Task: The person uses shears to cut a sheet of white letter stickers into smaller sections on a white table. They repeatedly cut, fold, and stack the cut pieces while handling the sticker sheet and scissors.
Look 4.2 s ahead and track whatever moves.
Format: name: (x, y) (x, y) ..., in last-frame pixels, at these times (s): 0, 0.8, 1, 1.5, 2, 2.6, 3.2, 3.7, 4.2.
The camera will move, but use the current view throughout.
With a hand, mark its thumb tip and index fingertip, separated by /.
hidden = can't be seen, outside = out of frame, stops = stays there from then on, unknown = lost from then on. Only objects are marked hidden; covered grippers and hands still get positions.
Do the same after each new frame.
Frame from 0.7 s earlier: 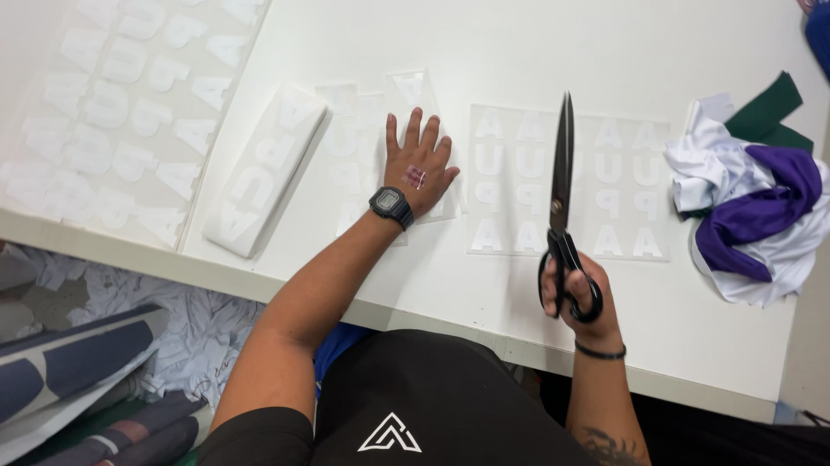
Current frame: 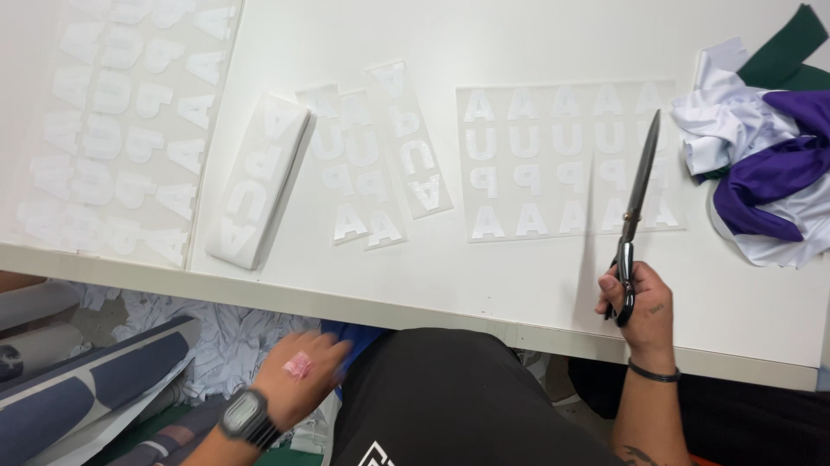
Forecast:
black-handled shears: (630, 227) (601, 210) (598, 217) (571, 209) (570, 281) (539, 326) (537, 325) (536, 324) (534, 306)
cut strip of white letter stickers: (409, 138) (420, 85) (412, 70) (381, 124) (405, 150) stops
cut strip of white letter stickers: (371, 170) (371, 170) (371, 170) (365, 203) stops
left hand: (340, 371)/(340, 356) (411, 92)/(422, 60) (404, 77)/(401, 56) (441, 166)/(421, 118) (453, 215)/(444, 188) (507, 216)/(504, 172) (505, 217)/(502, 174) (508, 227)/(494, 181) (508, 226)/(495, 180)
right hand: (601, 274)/(608, 278) (575, 258)/(576, 264) (575, 265)/(573, 271) (554, 257)/(553, 263) (567, 331)/(560, 335) (546, 375)/(544, 387) (538, 369)/(539, 383) (535, 370)/(539, 383) (534, 351)/(535, 364)

